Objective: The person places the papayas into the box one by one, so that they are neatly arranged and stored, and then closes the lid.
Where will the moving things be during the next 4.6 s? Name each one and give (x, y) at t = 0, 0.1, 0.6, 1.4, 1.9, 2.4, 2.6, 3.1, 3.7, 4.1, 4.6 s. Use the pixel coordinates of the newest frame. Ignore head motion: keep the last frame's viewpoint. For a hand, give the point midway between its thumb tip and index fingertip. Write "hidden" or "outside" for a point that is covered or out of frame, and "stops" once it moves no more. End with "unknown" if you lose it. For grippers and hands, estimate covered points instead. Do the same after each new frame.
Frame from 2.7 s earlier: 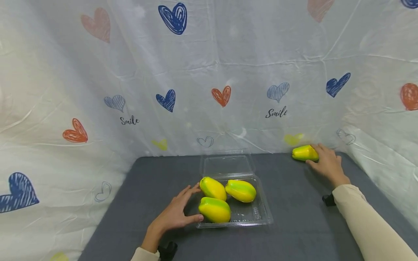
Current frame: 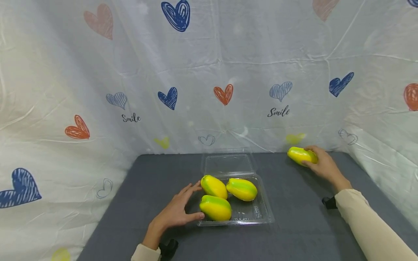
yellow-green papaya: (302, 156) (301, 157) (293, 161) (277, 168) (256, 181) (247, 194) (245, 198) (243, 203) (245, 206) stops
right hand: (303, 156) (301, 156) (294, 160) (279, 167) (259, 180) (248, 193) (245, 198) (243, 203) (245, 207) (246, 205) (255, 187)

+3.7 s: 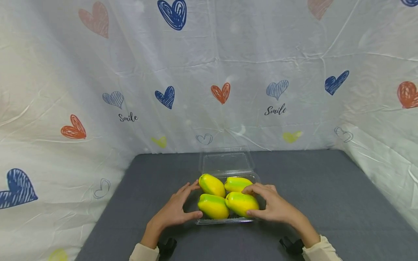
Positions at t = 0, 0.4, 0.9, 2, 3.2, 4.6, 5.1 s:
right hand: (243, 205) (244, 203) (253, 185) (251, 163) (249, 159) (255, 162) (258, 169)

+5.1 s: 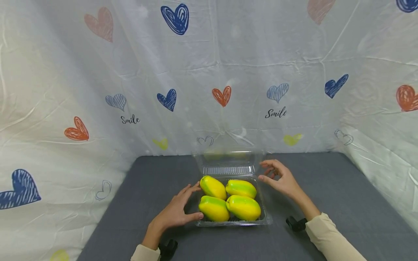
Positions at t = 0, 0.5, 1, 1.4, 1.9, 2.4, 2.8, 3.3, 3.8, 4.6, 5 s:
clear plastic clamshell box: (232, 188) (232, 195) (232, 196) (232, 196) (233, 197) (233, 197) (233, 197) (232, 197) (232, 195) (231, 194) (230, 192)
left hand: (201, 200) (201, 200) (200, 199) (199, 197) (197, 193) (194, 190) (198, 197) (198, 198) (198, 197) (198, 196) (196, 194)
right hand: (259, 171) (262, 180) (262, 186) (263, 188) (263, 186) (263, 187) (264, 191) (263, 195) stops

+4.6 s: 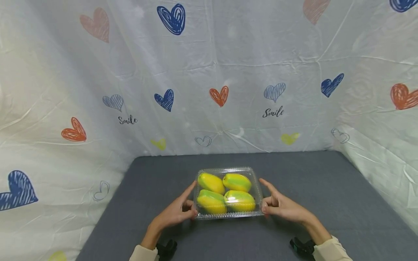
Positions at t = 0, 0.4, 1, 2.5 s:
left hand: (196, 195) (194, 193) (196, 199) (197, 208)
right hand: (260, 192) (259, 194) (259, 205) (258, 207)

